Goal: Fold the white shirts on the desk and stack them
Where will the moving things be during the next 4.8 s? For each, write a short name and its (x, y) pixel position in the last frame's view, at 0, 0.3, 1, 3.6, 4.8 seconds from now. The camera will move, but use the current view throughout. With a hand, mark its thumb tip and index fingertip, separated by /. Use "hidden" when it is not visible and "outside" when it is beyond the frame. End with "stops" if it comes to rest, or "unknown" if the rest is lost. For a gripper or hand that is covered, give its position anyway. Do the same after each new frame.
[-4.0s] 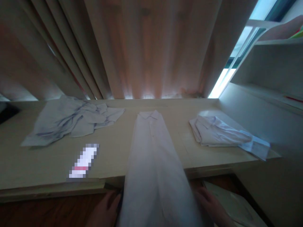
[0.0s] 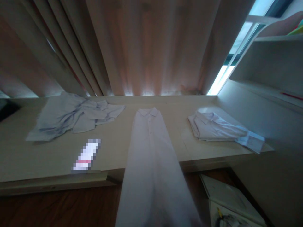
white collared button-up shirt: (152, 159) (152, 159) (150, 146) (152, 152) (152, 152)

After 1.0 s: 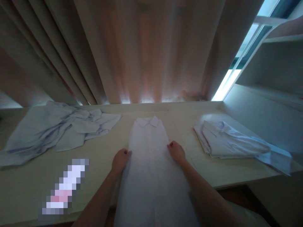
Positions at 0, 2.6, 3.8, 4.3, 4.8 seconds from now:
white collared button-up shirt: (151, 172) (154, 173) (154, 173) (154, 173) (157, 184)

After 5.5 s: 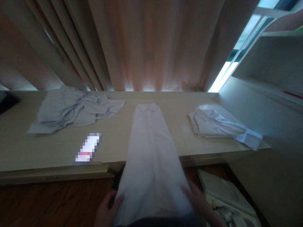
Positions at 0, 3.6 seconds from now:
left hand: (123, 195)/(121, 195) (117, 182)/(117, 181)
right hand: (182, 186)/(180, 185) (194, 181)/(191, 181)

